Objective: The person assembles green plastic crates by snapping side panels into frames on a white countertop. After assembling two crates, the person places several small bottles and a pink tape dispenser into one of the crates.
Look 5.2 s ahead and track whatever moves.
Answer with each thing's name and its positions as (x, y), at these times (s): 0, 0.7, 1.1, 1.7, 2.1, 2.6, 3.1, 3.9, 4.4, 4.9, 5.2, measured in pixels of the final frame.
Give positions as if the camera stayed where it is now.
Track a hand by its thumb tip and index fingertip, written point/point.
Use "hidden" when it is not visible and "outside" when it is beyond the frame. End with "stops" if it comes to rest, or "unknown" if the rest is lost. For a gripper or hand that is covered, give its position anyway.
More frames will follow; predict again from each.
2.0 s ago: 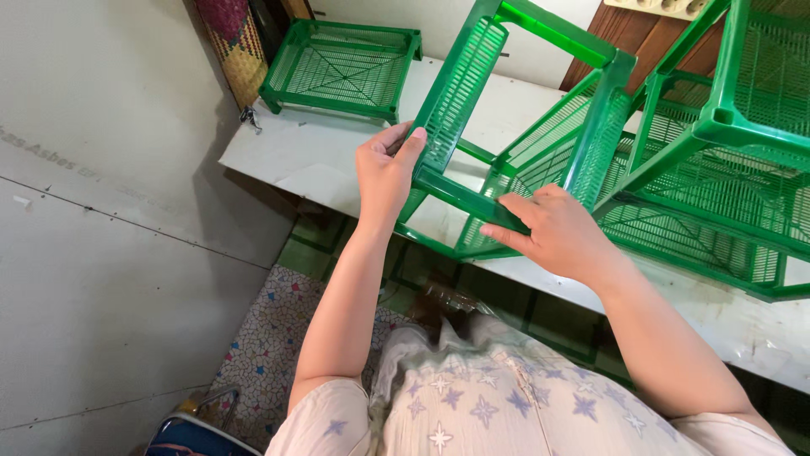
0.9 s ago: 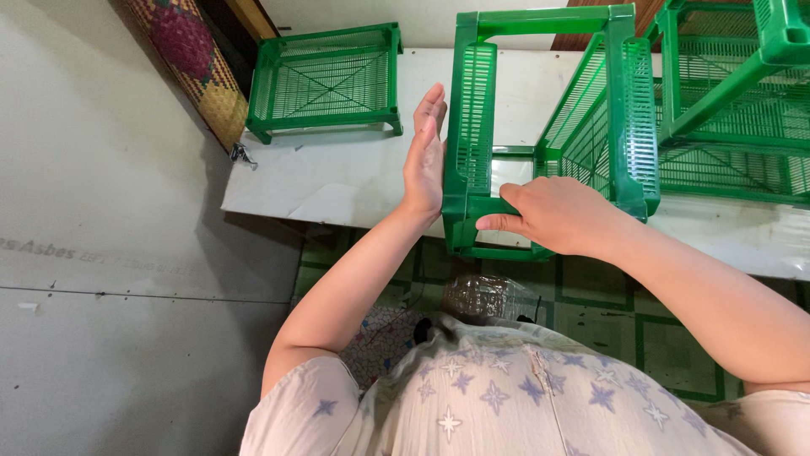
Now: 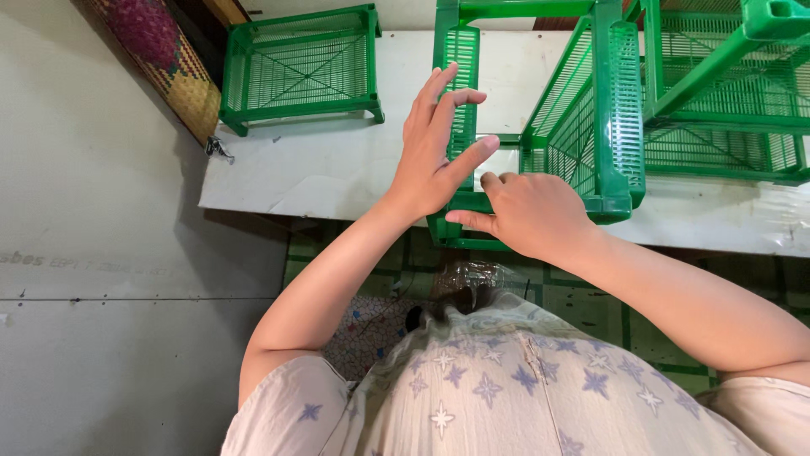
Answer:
green two-tier plastic rack: (538, 120) (537, 121) (537, 115) (538, 125) (528, 120) (531, 113) (551, 90) (521, 88) (519, 97) (517, 90) (516, 90)
left hand: (489, 146)/(474, 97) (604, 245)/(558, 199) (610, 238)/(560, 215) (527, 63)/(473, 20) (442, 19)/(431, 24) (447, 20)/(437, 43) (445, 55)/outside (436, 171)/(433, 146) (440, 200)/(436, 185) (417, 145)/(408, 112) (441, 135)/(437, 105)
right hand: (453, 225)/(497, 193) (747, 184)/(721, 76) (720, 187)/(682, 71) (653, 94)/(667, 45) (617, 44)/(628, 7) (606, 55)/outside (633, 64)/outside (567, 170)/(612, 112) (557, 195)/(591, 165) (491, 209)/(496, 168) (463, 203)/(499, 187)

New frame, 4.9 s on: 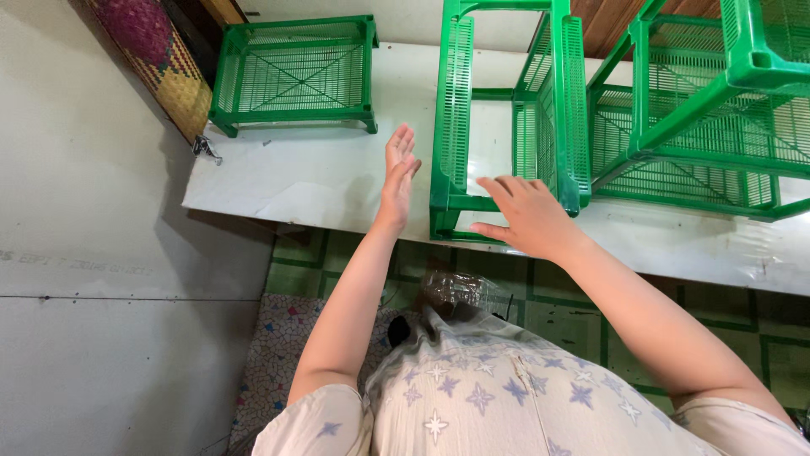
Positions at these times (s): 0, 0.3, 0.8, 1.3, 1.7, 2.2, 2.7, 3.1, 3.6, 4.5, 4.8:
green two-tier plastic rack: (510, 117) (509, 116) (509, 105) (509, 114) (511, 114) (510, 109) (513, 102) (510, 100) (511, 101) (497, 102) (499, 101)
left hand: (410, 161)/(403, 128) (434, 153)/(432, 123) (454, 152)/(423, 127) (477, 161)/(444, 122) (524, 189)/(514, 159) (541, 219)/(511, 212) (544, 221)/(511, 220) (548, 222)/(513, 225) (547, 221)/(512, 223) (445, 97)/(416, 67) (427, 104)/(418, 78)
right hand: (479, 229)/(486, 189) (451, 221)/(487, 207) (448, 219)/(486, 207) (454, 218)/(480, 196) (594, 160)/(594, 119) (602, 174)/(591, 128) (600, 170)/(583, 131) (593, 170)/(584, 132) (580, 169)/(577, 132) (552, 111)/(551, 92) (547, 112)/(549, 88)

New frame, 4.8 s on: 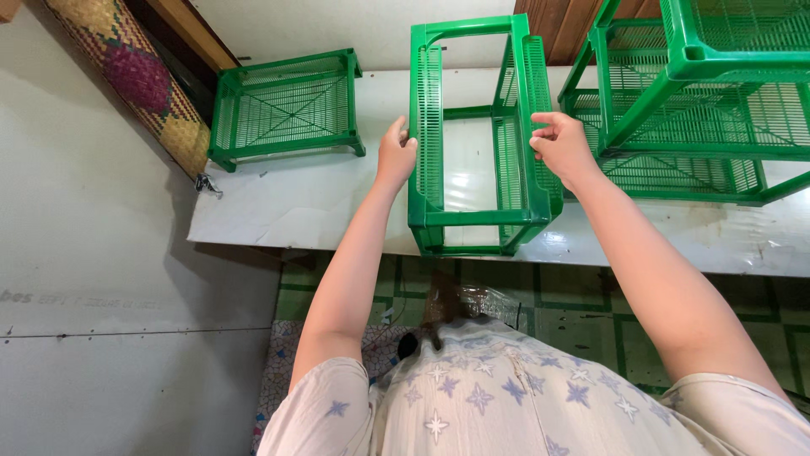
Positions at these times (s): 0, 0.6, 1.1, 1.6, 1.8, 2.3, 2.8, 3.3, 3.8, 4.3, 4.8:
green two-tier plastic rack: (482, 133) (489, 156) (506, 169) (506, 137) (507, 137) (502, 137) (504, 142) (502, 133) stops
left hand: (412, 140)/(401, 116) (419, 189)/(414, 157) (418, 235)/(413, 198) (416, 243)/(413, 222) (415, 248)/(415, 230) (418, 250)/(413, 238) (396, 206)/(372, 158) (410, 111)/(401, 73) (436, 140)/(391, 72) (451, 160)/(415, 75) (524, 199)/(517, 148)
right hand: (532, 141)/(531, 117) (545, 184)/(547, 152) (560, 229)/(570, 204) (535, 239)/(548, 234) (532, 242)/(543, 237) (528, 248)/(539, 242) (526, 258)/(527, 229) (444, 205)/(504, 191) (436, 209)/(501, 200) (435, 206)/(497, 194) (606, 159)/(612, 59)

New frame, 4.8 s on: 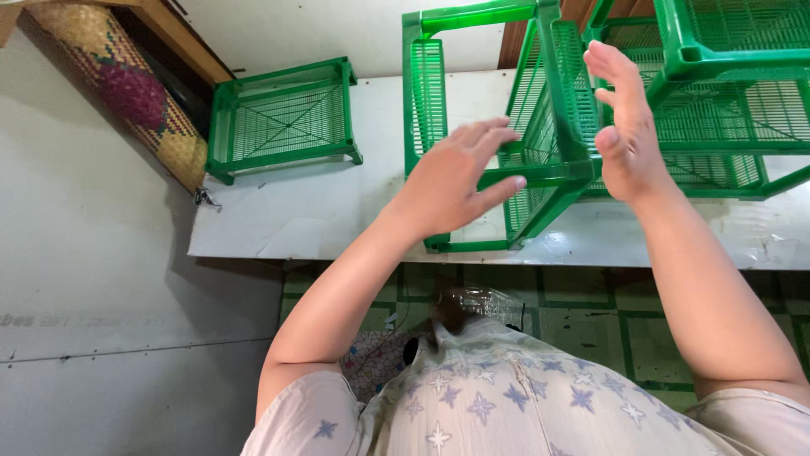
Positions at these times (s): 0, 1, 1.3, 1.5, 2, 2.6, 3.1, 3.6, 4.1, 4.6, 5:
green two-tier plastic rack: (496, 123) (485, 124) (488, 123) (485, 118) (487, 110) (487, 115) (487, 143) (485, 144) (484, 141) (467, 142) (471, 134)
left hand: (517, 187)/(508, 139) (563, 202)/(513, 187) (531, 150)/(491, 107) (434, 72)/(386, 38) (405, 54)/(414, 54) (404, 86)/(399, 69) (404, 167)/(391, 136) (422, 224)/(408, 206) (427, 242)/(413, 233) (384, 198)/(380, 169) (406, 168)/(411, 151)
right hand: (591, 141)/(593, 48) (594, 151)/(567, 72) (569, 76)/(576, 45) (553, 56)/(564, 30) (546, 41)/(545, 25) (552, 75)/(563, 68) (543, 157)/(563, 148) (532, 218)/(546, 212) (525, 240)/(538, 239) (480, 247)/(481, 212) (441, 236)/(477, 224)

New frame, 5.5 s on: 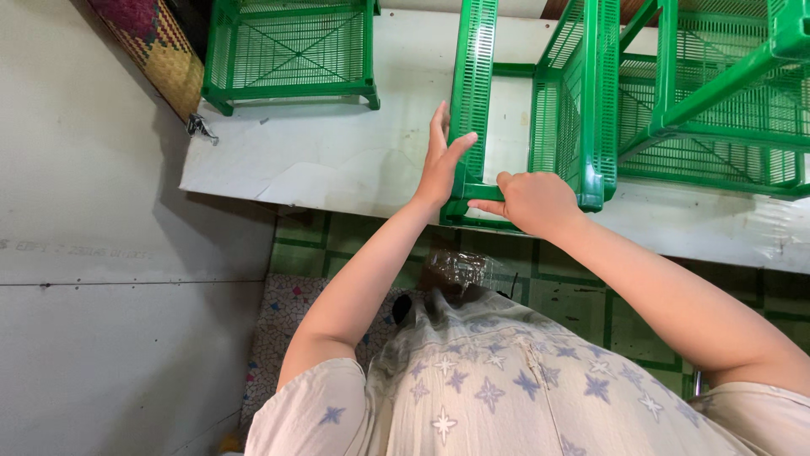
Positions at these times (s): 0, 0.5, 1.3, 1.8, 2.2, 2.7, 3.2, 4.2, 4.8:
green two-tier plastic rack: (532, 99) (549, 96) (542, 94) (533, 97) (517, 95) (504, 100) (487, 130) (430, 156) (494, 84)
left hand: (473, 131)/(443, 98) (566, 200)/(553, 165) (575, 215)/(530, 208) (484, 149)/(465, 110) (400, 174)/(403, 155) (399, 193)/(416, 179) (401, 201)/(408, 192) (392, 193)/(374, 171) (482, 133)/(437, 122)
right hand: (472, 209)/(517, 198) (642, 161)/(647, 110) (610, 182)/(609, 121) (515, 204)/(531, 158) (426, 205)/(454, 161) (431, 185)/(448, 150) (450, 174)/(466, 126) (603, 116)/(618, 83) (597, 184)/(610, 156)

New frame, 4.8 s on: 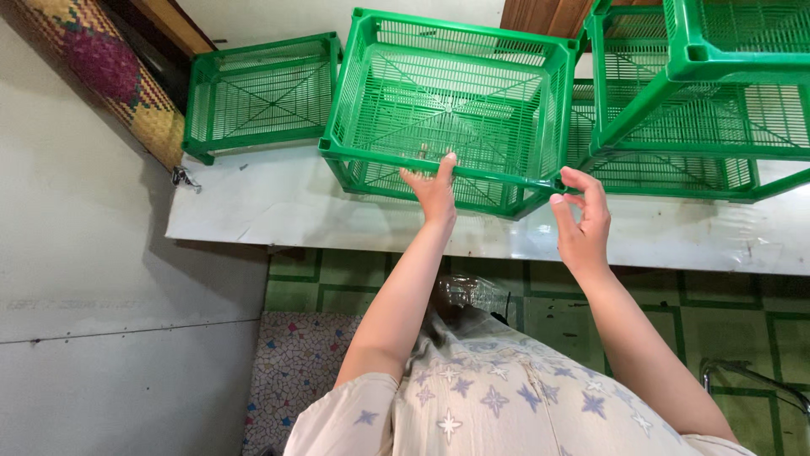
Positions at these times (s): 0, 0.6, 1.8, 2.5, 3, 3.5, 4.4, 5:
green two-tier plastic rack: (452, 114) (466, 99) stops
green plastic tray with short legs: (263, 96) (263, 96) (263, 96) (273, 102) (264, 96) (253, 104) (248, 139) (231, 150)
left hand: (450, 157)/(408, 150) (470, 142)/(430, 142) (346, 189)/(320, 166) (350, 153)/(346, 131) (340, 141)/(337, 136) (317, 147)/(313, 140) (255, 209)/(239, 157) (238, 186)/(245, 122)
right hand: (556, 197)/(565, 172) (550, 204)/(558, 178) (417, 194)/(419, 164) (398, 190)/(394, 157) (396, 180)/(390, 151) (342, 166)/(341, 132) (287, 213)/(301, 182) (294, 236)/(313, 229)

